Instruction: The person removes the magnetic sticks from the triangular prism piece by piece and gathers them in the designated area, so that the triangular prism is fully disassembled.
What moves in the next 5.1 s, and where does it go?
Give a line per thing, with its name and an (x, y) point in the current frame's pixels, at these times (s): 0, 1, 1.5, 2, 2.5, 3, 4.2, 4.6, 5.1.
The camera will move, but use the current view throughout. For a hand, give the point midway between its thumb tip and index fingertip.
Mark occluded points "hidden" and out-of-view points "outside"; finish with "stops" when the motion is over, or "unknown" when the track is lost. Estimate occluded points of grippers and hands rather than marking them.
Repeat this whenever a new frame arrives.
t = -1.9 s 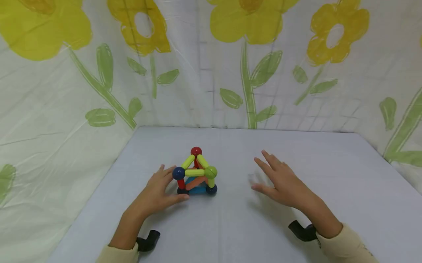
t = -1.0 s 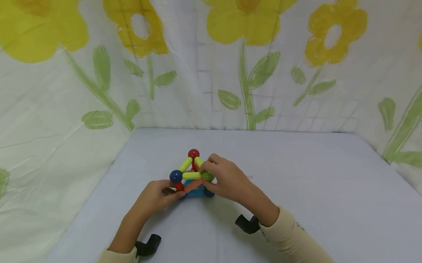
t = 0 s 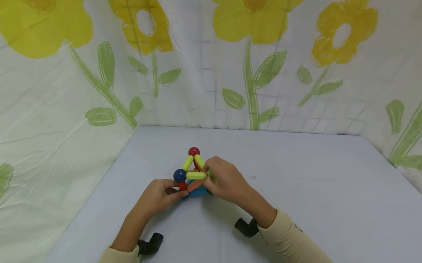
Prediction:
green magnetic ball: (217, 169) (229, 157) (230, 164) stops
short lime magnetic stick: (215, 184) (215, 184) (215, 184) (215, 184) (217, 184) (222, 186) (242, 178) (242, 178) (249, 178)
right hand: (204, 175) (222, 159) (226, 165) (226, 164) (215, 176) (221, 189) (242, 179) (241, 179) (203, 165)

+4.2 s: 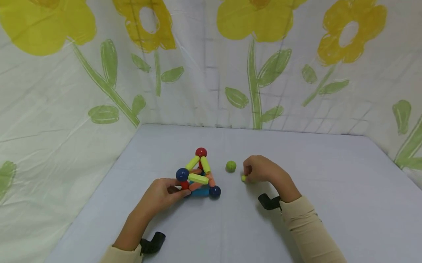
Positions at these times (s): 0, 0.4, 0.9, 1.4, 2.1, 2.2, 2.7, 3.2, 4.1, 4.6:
short lime magnetic stick: (206, 164) (206, 164) (205, 164) (210, 161) (228, 171) (233, 177) (251, 186) stops
right hand: (244, 179) (243, 179) (206, 164) (208, 164) (229, 175) (234, 179) (252, 186) (248, 182) (233, 177) (200, 185)

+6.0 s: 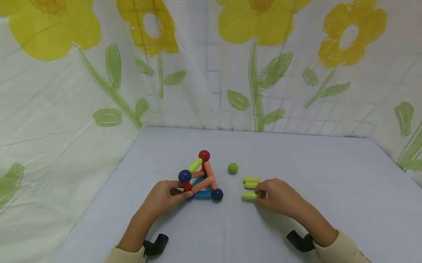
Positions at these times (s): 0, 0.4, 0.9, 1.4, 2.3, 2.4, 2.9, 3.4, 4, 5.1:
long salmon magnetic stick: (202, 184) (202, 184) (202, 184) (202, 184) (202, 184) (202, 184) (202, 184) (202, 184) (202, 184) (256, 215)
right hand: (254, 199) (257, 197) (257, 195) (256, 197) (255, 193) (254, 192) (255, 190) (256, 193) (226, 184) (261, 218)

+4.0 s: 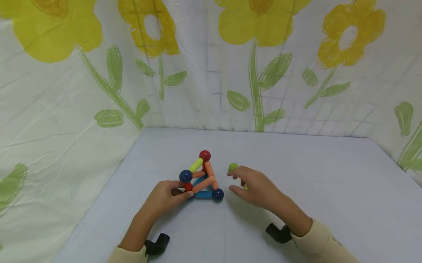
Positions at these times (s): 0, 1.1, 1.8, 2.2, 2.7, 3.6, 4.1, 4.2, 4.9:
long salmon magnetic stick: (203, 184) (256, 215) (279, 192) (280, 184) stops
short lime magnetic stick: (196, 165) (196, 165) (196, 165) (196, 165) (196, 165) (196, 165) (193, 168) (193, 167) (209, 160)
right hand: (226, 184) (261, 217) (285, 195) (285, 187) (282, 183) (195, 163) (187, 170) (188, 170) (202, 162)

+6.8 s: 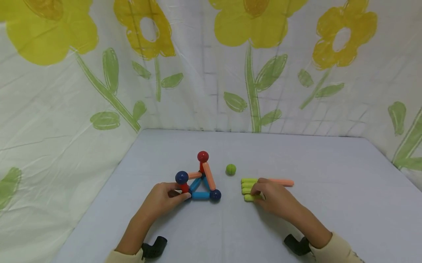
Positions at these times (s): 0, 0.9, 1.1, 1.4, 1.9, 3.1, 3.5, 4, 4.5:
red magnetic ball: (203, 156) (203, 156) (203, 156) (203, 156) (207, 146) (242, 162) (242, 168) (242, 168) hidden
right hand: (251, 200) (220, 175) (205, 160) (194, 155) (203, 142) (238, 163) (239, 169) (238, 166) (211, 165)

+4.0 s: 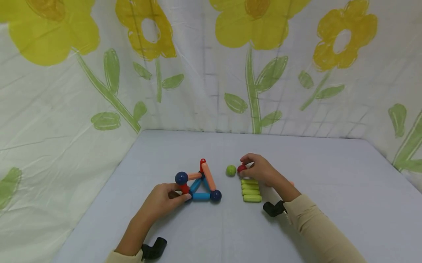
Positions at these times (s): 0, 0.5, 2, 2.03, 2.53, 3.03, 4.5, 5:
long salmon magnetic stick: (208, 177) (208, 177) (225, 190) (226, 189) (246, 181) (265, 180) (278, 190) hidden
right hand: (238, 167) (211, 166) (218, 194) (219, 192) (239, 181) (258, 183) (274, 190) (234, 176)

